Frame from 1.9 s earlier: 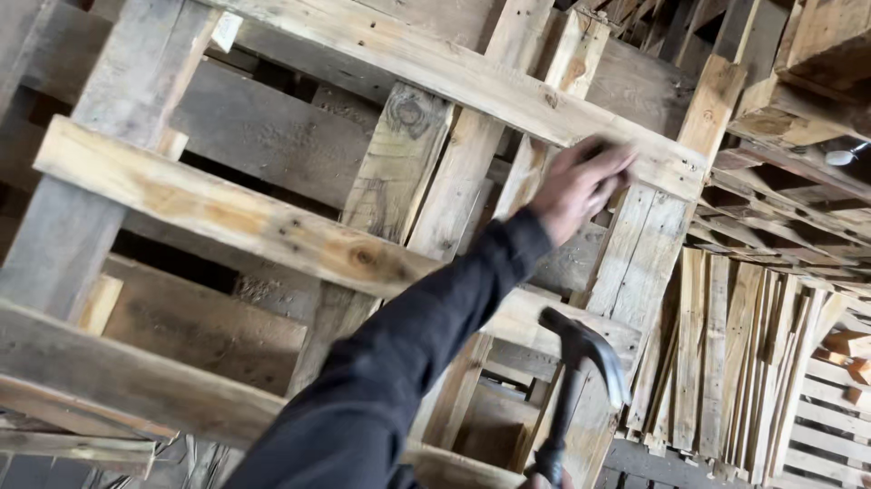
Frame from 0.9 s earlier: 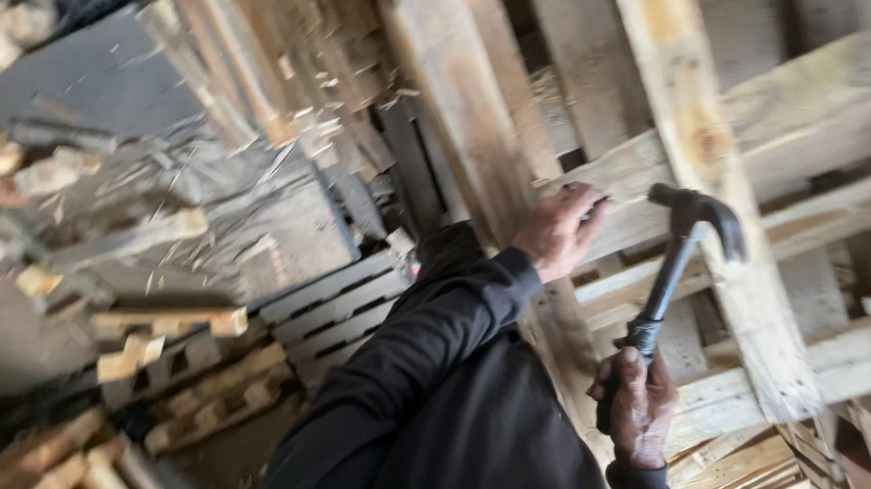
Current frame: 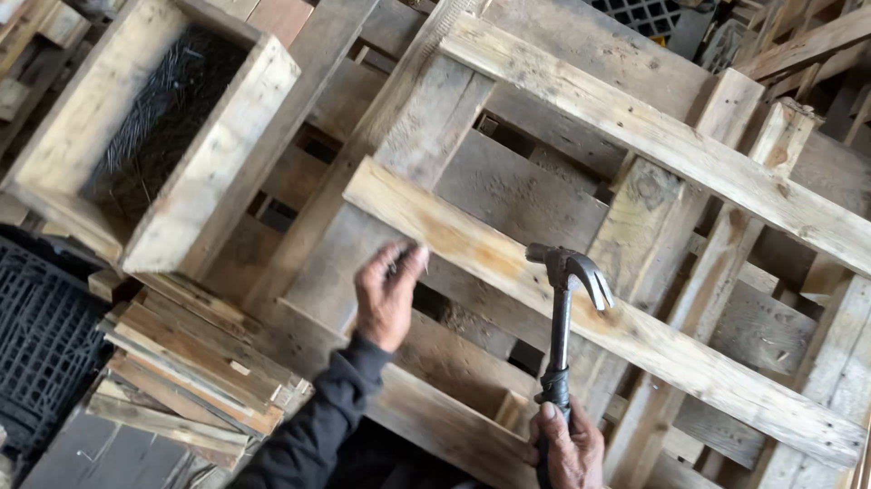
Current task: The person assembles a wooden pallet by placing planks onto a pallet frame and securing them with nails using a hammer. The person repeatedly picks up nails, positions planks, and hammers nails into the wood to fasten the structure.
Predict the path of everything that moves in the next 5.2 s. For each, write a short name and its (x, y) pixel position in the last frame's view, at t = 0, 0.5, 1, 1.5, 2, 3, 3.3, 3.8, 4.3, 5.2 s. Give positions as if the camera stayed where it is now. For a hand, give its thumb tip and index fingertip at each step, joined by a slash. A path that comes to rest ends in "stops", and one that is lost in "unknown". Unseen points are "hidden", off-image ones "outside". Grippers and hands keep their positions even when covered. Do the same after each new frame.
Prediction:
claw hammer with black grip: (561, 333) (538, 228) (530, 164) (534, 127) (555, 78) (502, 179) (484, 189) (507, 180) (557, 96) (526, 16)
handful of dark nails: (399, 262) (452, 32) (461, 44) (469, 50) (467, 49) (449, 45) (459, 33) (461, 51) (463, 68) (470, 63)
left hand: (420, 254)/(423, 254) (465, 20)/(467, 25) (476, 40)/(475, 33) (482, 52)/(481, 45) (480, 45)/(480, 41) (469, 46)/(479, 25) (473, 55)/(485, 44) (481, 52)/(488, 44) (476, 57)/(468, 77) (477, 53)/(475, 70)
right hand: (547, 406)/(539, 398) (507, 294)/(513, 290) (511, 219)/(516, 230) (511, 192)/(517, 207) (530, 154)/(534, 171) (497, 232)/(512, 247) (511, 232)/(538, 218) (539, 215)/(557, 194) (574, 146)/(598, 141) (573, 30)/(609, 28)

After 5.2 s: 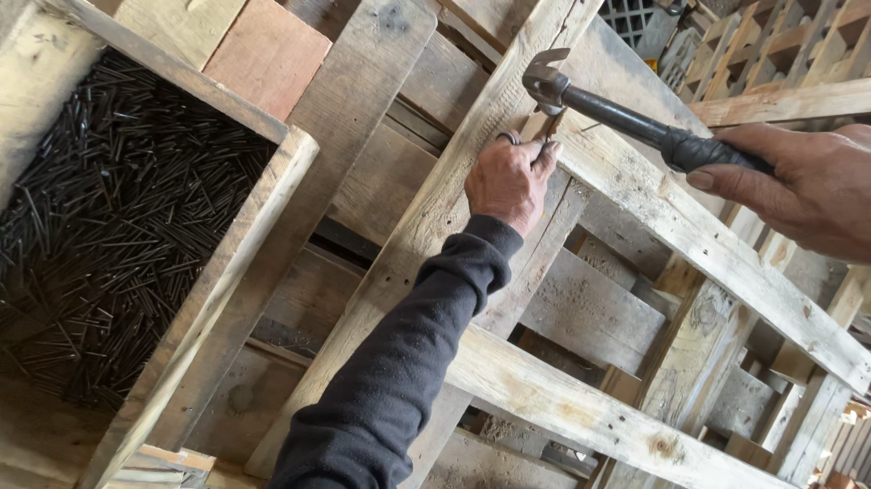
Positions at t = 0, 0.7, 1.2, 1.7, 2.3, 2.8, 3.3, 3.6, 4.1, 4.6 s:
claw hammer with black grip: (629, 124) (621, 128) (700, 349) (857, 427) outside outside outside outside outside outside
handful of dark nails: (540, 148) (533, 147) (496, 158) (480, 147) (463, 137) (491, 146) hidden hidden hidden outside
left hand: (557, 146)/(540, 152) (550, 147)/(539, 144) (524, 163)/(513, 150) unknown
right hand: (703, 185)/(721, 169) (691, 196)/(708, 186) (718, 443)/(694, 420) (844, 444)/(824, 454) (867, 456)/(838, 464) outside/(847, 475) outside outside outside outside

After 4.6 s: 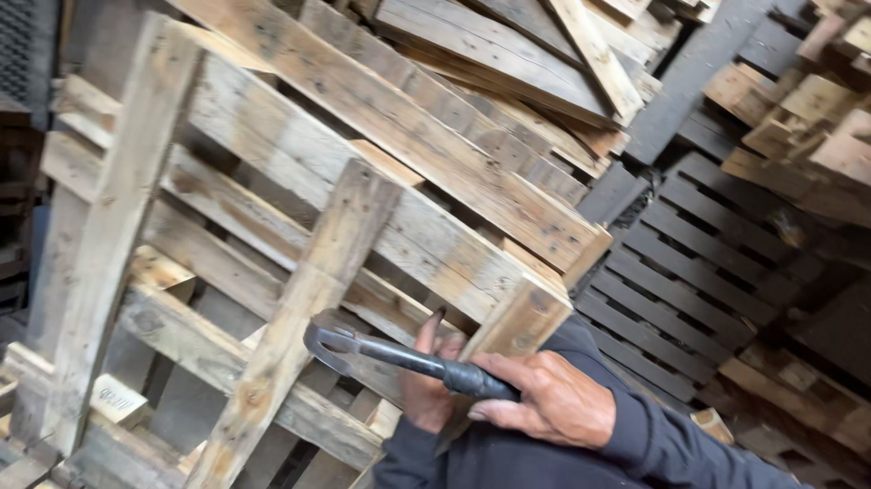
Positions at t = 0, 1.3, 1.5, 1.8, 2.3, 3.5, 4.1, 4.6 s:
claw hammer with black grip: (401, 357) (412, 322) (385, 282) (309, 325) (171, 378) (145, 374) (235, 364) (175, 354)
handful of dark nails: (438, 323) (437, 261) (326, 326) (100, 479) (61, 410) (49, 381) (46, 394) (43, 399)
left hand: (454, 334)/(442, 332) (448, 246)/(436, 251) (322, 318)/(330, 309) (87, 465)/(109, 455) (37, 408)/(62, 388) (50, 381)/(30, 364) (46, 397)/(39, 380) (44, 400)/(40, 381)
right hand: (479, 417)/(467, 367) (468, 371)/(449, 322) (450, 334)/(433, 294) (361, 363)/(347, 334) (206, 432)/(223, 408) (188, 433)/(209, 397) (231, 367)/(207, 349) (162, 344)/(126, 332)

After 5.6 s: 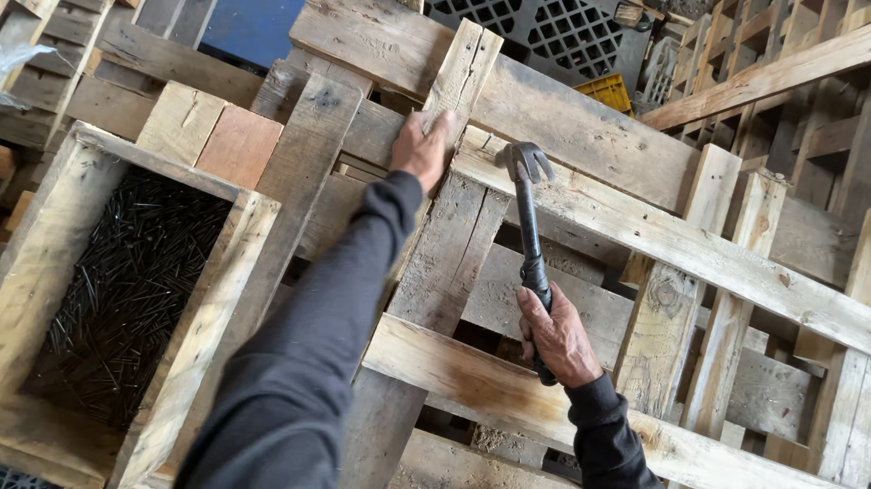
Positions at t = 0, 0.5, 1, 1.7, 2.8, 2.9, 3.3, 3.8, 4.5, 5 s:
claw hammer with black grip: (529, 238) (574, 222) (536, 217) (679, 145) (577, 258) (563, 259) (610, 257) (663, 305) (597, 217) (563, 229)
left hand: (453, 114)/(434, 115) (438, 120)/(447, 139) (437, 123)/(428, 129) (435, 125)/(429, 131) (516, 168)/(512, 159) (516, 170)/(512, 161) (517, 176)/(517, 166) (457, 90)/(455, 95) (444, 87)/(443, 93) (457, 99)/(431, 84)
right hand: (524, 294)/(524, 298) (561, 307)/(549, 307) (544, 266)/(531, 288) (648, 249)/(619, 277) (561, 324)/(550, 330) (557, 321)/(548, 328) (568, 322)/(557, 323) (623, 315)/(594, 294) (605, 300)/(583, 312) (567, 298)/(555, 308)

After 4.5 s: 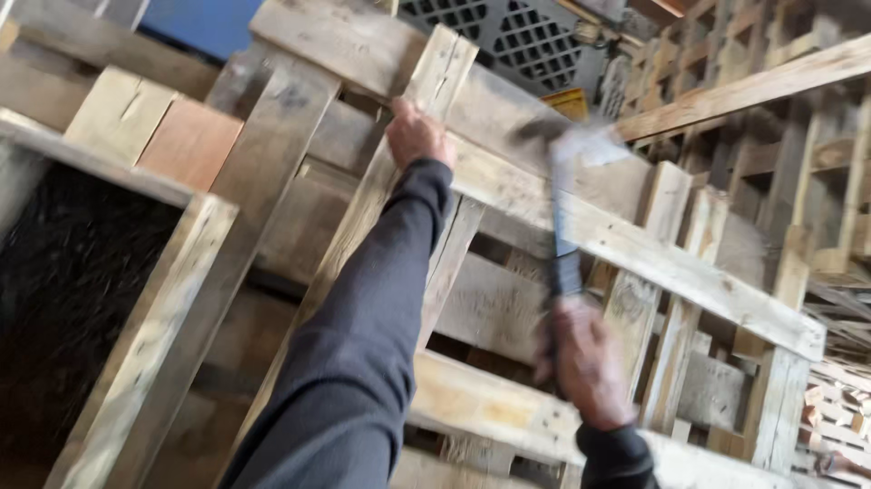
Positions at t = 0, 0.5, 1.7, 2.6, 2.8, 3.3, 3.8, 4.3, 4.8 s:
claw hammer with black grip: (563, 231) (531, 241) (523, 264) (716, 304) (543, 247) (621, 264) (617, 251) (511, 286) (616, 343)
handful of dark nails: hidden hidden (414, 164) (381, 163) (379, 160) (378, 157) (385, 158) hidden hidden
left hand: (416, 95)/(414, 100) (428, 107)/(402, 90) (433, 157)/(431, 148) (388, 140)/(398, 138) (385, 142)/(399, 157) (385, 154)/(383, 157) (392, 144)/(388, 155) (372, 153)/(364, 159) (352, 150)/(336, 150)
right hand: (570, 311)/(549, 322) (534, 308)/(522, 318) (519, 338)/(515, 333) (658, 349)/(612, 312) (511, 273)/(498, 292) (556, 281)/(536, 280) (538, 273)/(518, 270) (548, 365)/(566, 362) (652, 412)/(684, 423)

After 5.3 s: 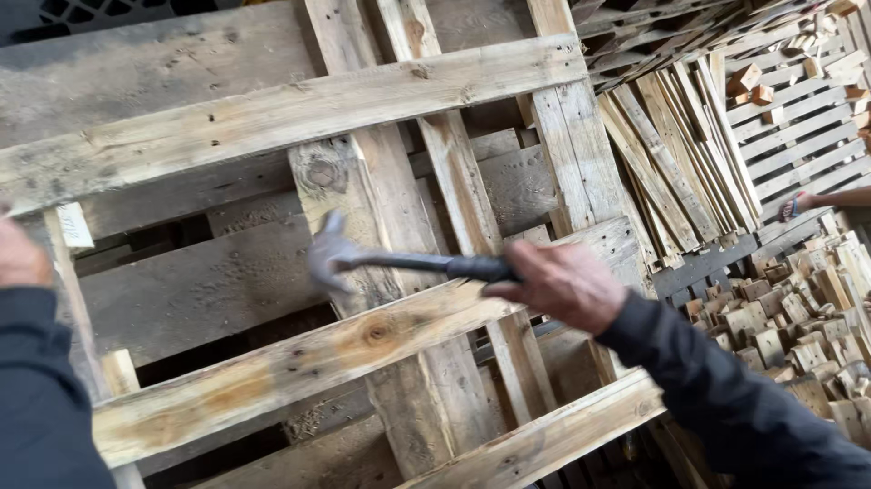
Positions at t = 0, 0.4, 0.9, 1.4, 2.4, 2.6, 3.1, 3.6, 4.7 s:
claw hammer with black grip: (401, 262) (580, 174) (610, 174) (429, 96) (453, 101) (421, 159) (414, 169) (406, 160) (438, 203)
handful of dark nails: hidden (141, 80) (165, 76) (186, 67) (230, 70) (259, 77) (232, 76) (256, 75) (248, 145)
right hand: (497, 281)/(528, 260) (642, 216)/(679, 212) (656, 237)/(679, 230) (474, 158)/(480, 196) (455, 196)/(459, 201) (435, 232)/(437, 237) (423, 234)/(432, 245) (419, 229)/(428, 245) (452, 272)/(447, 281)

